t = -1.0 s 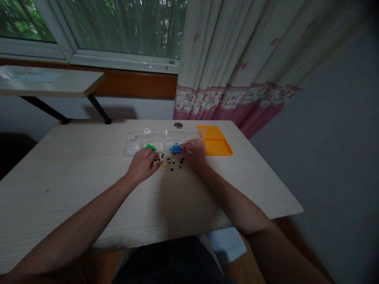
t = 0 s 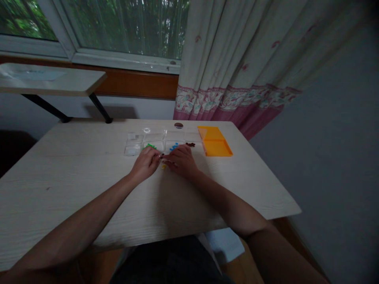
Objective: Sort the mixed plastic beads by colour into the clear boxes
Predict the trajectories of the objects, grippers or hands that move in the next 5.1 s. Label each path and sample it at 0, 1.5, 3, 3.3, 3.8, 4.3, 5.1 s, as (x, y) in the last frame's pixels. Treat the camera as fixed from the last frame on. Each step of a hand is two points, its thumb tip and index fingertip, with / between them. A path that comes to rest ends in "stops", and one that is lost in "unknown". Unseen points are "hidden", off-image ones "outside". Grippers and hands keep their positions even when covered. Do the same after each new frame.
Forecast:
dark brown bead: (162, 156) (190, 143) hidden hidden hidden hidden hidden
dark brown bead: hidden hidden (163, 154) (163, 156) (163, 157) (188, 142) hidden
right hand: (165, 161)/(164, 157) (192, 140)/(192, 142) (172, 156)/(170, 153) (167, 160)/(163, 156) (165, 160)/(164, 160) (190, 140)/(189, 140) (190, 141)/(189, 141)

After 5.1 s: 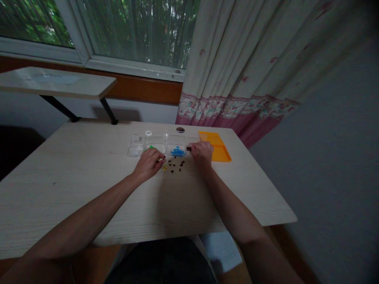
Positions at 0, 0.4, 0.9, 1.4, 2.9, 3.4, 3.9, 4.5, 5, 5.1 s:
dark brown bead: hidden hidden hidden hidden (163, 158) (165, 158) (164, 157) (175, 150) (193, 146) hidden
right hand: (191, 146)/(190, 146) (168, 162)/(165, 159) (167, 163)/(165, 161) (168, 163)/(165, 162) (183, 150)/(181, 150) (168, 162)/(164, 159) (167, 160)/(164, 160) (177, 153)/(175, 151) (195, 145)/(194, 144) (196, 145)/(195, 144)

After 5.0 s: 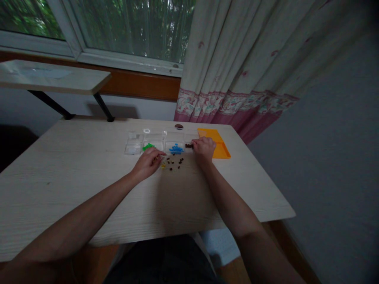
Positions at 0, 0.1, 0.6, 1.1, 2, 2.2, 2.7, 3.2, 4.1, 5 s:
dark brown bead: hidden hidden hidden (164, 160) (164, 156) (163, 156) (164, 158) (183, 146) hidden hidden
left hand: (162, 157)/(166, 156) (162, 157)/(166, 156) (162, 161)/(169, 158) (162, 162)/(165, 160) (162, 156)/(162, 158) (162, 157)/(162, 158) (164, 158)/(163, 159) (160, 154)/(160, 156) (156, 155)/(151, 157) (158, 162)/(156, 161)
right hand: (193, 142)/(192, 141) (194, 141)/(193, 141) (191, 142)/(190, 142) (191, 142)/(189, 143) (168, 160)/(165, 156) (168, 160)/(164, 155) (165, 160)/(166, 159) (183, 146)/(183, 146) (191, 142)/(190, 144) (189, 143)/(188, 146)

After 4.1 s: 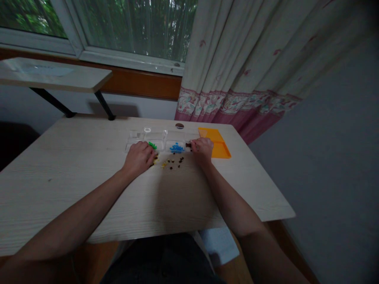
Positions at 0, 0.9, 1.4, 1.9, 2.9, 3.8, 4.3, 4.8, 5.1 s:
dark brown bead: hidden hidden hidden (160, 158) (163, 155) (162, 155) (191, 143) hidden hidden
left hand: (157, 154)/(152, 155) (159, 161)/(157, 159) (159, 161)/(155, 159) (159, 160)/(157, 159) (164, 154)/(161, 159) (164, 155)/(160, 163) (153, 147)/(156, 151) (156, 151)/(155, 154) (158, 168)/(146, 166)
right hand: (192, 141)/(191, 143) (190, 143)/(189, 145) (190, 143)/(188, 145) (189, 143)/(188, 145) (165, 160)/(162, 157) (165, 159)/(164, 158) (193, 142)/(192, 143) stops

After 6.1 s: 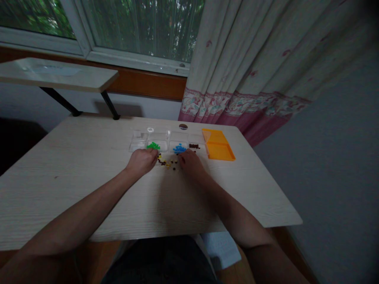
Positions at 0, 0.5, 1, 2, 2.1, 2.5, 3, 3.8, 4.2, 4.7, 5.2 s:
left hand: (158, 156)/(154, 157) (161, 159)/(165, 158) (161, 159)/(167, 158) (156, 157)/(158, 161) (156, 157)/(157, 162) (153, 154)/(156, 157) (160, 160)/(162, 162) (158, 158)/(165, 157) (160, 157)/(167, 157) (159, 157)/(166, 155) (168, 160)/(168, 155)
right hand: (181, 157)/(178, 160) (178, 159)/(175, 158) (179, 161)/(171, 159) (186, 163)/(184, 168) (184, 165)/(183, 170) (183, 159)/(180, 164) (179, 160)/(175, 163) (175, 160)/(170, 157) (170, 160)/(168, 159) (171, 157)/(170, 157) (172, 154)/(172, 157)

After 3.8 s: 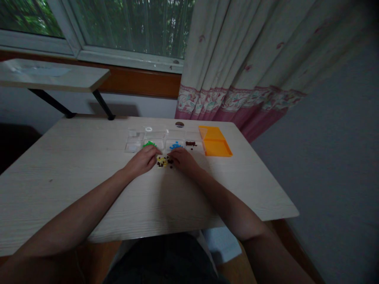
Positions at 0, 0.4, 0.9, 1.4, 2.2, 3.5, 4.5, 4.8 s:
dark brown bead: hidden hidden hidden (168, 154) (191, 141) hidden hidden hidden
left hand: (155, 157)/(162, 155) (156, 156)/(164, 155) (155, 156)/(163, 153) (165, 158)/(165, 154) (161, 154)/(162, 154) (170, 169)/(172, 163) (162, 151)/(163, 153) (162, 151)/(161, 155)
right hand: (172, 158)/(167, 156) (167, 158)/(165, 157) (168, 155)/(167, 156) (168, 152)/(169, 155) (192, 139)/(191, 140) (184, 142)/(184, 143) (178, 147)/(178, 147) (167, 158)/(164, 153)

